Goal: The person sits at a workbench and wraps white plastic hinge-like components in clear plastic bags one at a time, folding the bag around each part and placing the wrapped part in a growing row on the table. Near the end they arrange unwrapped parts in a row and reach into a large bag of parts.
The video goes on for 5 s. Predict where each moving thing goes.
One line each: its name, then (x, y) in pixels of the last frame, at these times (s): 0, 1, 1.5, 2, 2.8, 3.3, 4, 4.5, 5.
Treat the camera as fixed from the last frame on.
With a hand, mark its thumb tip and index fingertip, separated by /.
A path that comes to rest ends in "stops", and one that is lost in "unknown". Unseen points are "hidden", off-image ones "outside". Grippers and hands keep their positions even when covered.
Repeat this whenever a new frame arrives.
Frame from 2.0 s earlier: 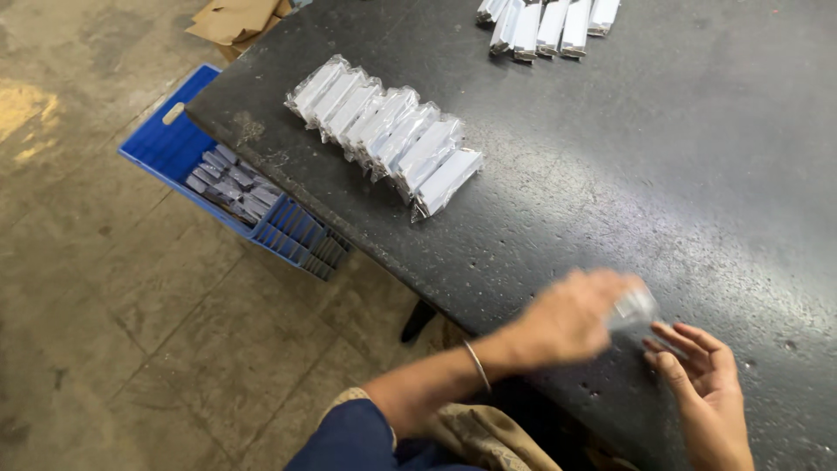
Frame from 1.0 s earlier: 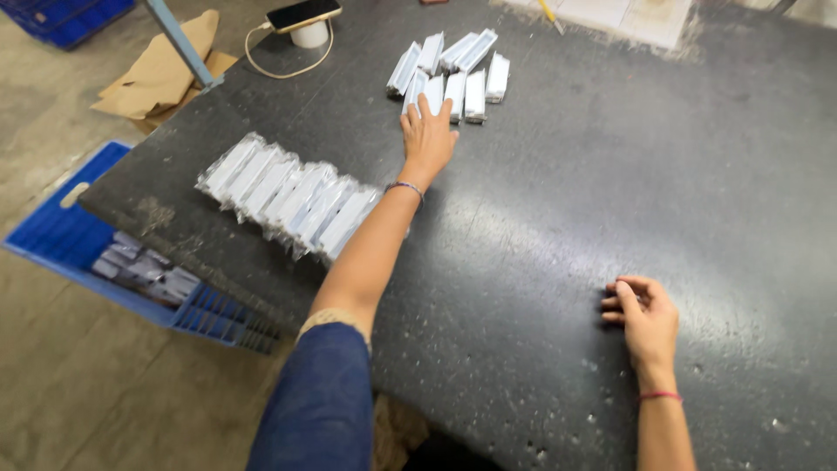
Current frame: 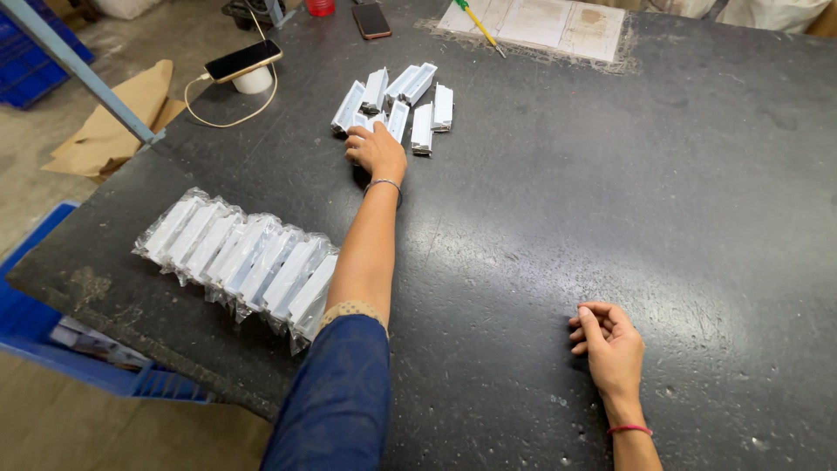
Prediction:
white plastic hinge part: (396, 122) (560, 311) (623, 318) (689, 332) (718, 334) (712, 342) (702, 350) stops
white plastic hinge part: (377, 126) (541, 298) (539, 308) (539, 308) (686, 332) (676, 329) stops
white plastic hinge part: (360, 127) (525, 284) (508, 281) (499, 273) (648, 319) (656, 313) (645, 314) stops
white plastic hinge part: (422, 128) (422, 128) (422, 128) (422, 128) (422, 128) (422, 128) (424, 126) (424, 165) (592, 290)
left hand: (382, 131)/(369, 122) (522, 328)/(518, 312) (492, 290)/(504, 269) (487, 286)/(495, 264) (629, 325)/(640, 300) (640, 323)/(647, 294) (462, 136)/(436, 101) (425, 177)/(426, 175) (573, 301)/(564, 294)
right hand: (584, 310)/(581, 307) (562, 316)/(566, 304) (622, 330)/(635, 311) (556, 323)/(566, 325) (705, 357)/(714, 365) (713, 347)/(717, 341) (771, 362)/(766, 351) (751, 350)/(755, 353) (748, 346)/(745, 348)

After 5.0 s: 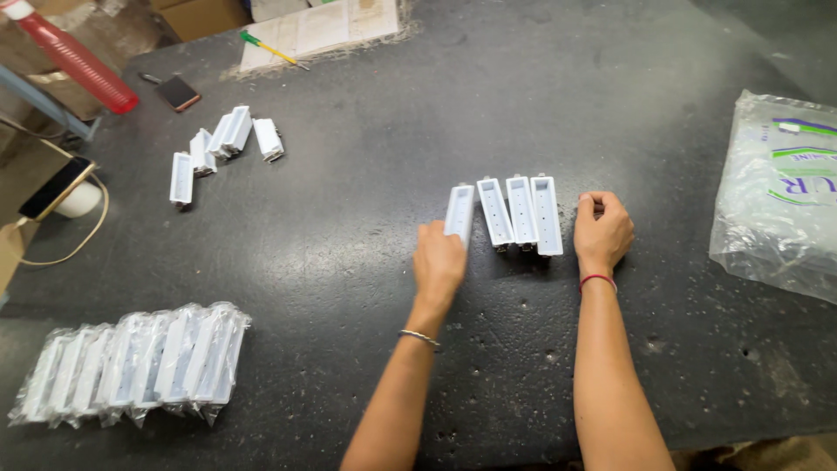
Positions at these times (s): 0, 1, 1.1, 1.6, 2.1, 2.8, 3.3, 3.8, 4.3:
white plastic hinge part: (268, 139) (265, 138) (270, 147) (433, 218) (445, 222) stops
pair of white plastic hinge parts: (230, 133) (230, 133) (230, 133) (230, 133) (230, 133) (224, 130) (223, 144) (355, 211) (414, 232)
left hand: (448, 234)/(443, 232) (284, 135)/(271, 128) (283, 141)/(278, 134) (428, 252)/(426, 243) (439, 242)/(426, 224) (251, 158)/(218, 119) (232, 155)/(234, 149) (366, 243)/(365, 235) (429, 277)/(422, 241)
right hand: (586, 194)/(588, 197) (592, 204)/(595, 206) (587, 201)/(593, 204) (577, 197)/(579, 200) (585, 203)/(585, 198) (608, 212)/(606, 211) (599, 210)/(598, 209) (577, 198)/(581, 200) (580, 202)/(579, 195)

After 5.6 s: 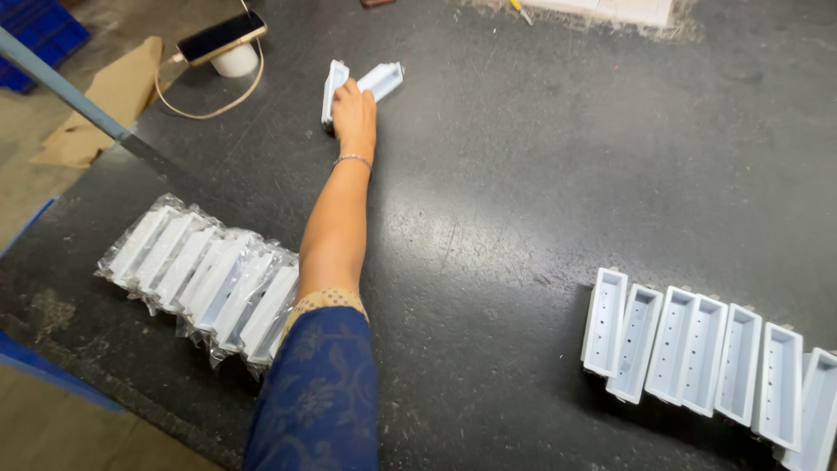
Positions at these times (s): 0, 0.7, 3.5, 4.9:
pair of white plastic hinge parts: (358, 88) (465, 239) (561, 324) (561, 324)
left hand: (363, 92)/(357, 82) (454, 266)/(461, 256) (488, 260)/(489, 249) (590, 361)/(595, 356)
right hand: (825, 391)/(817, 388) outside outside outside

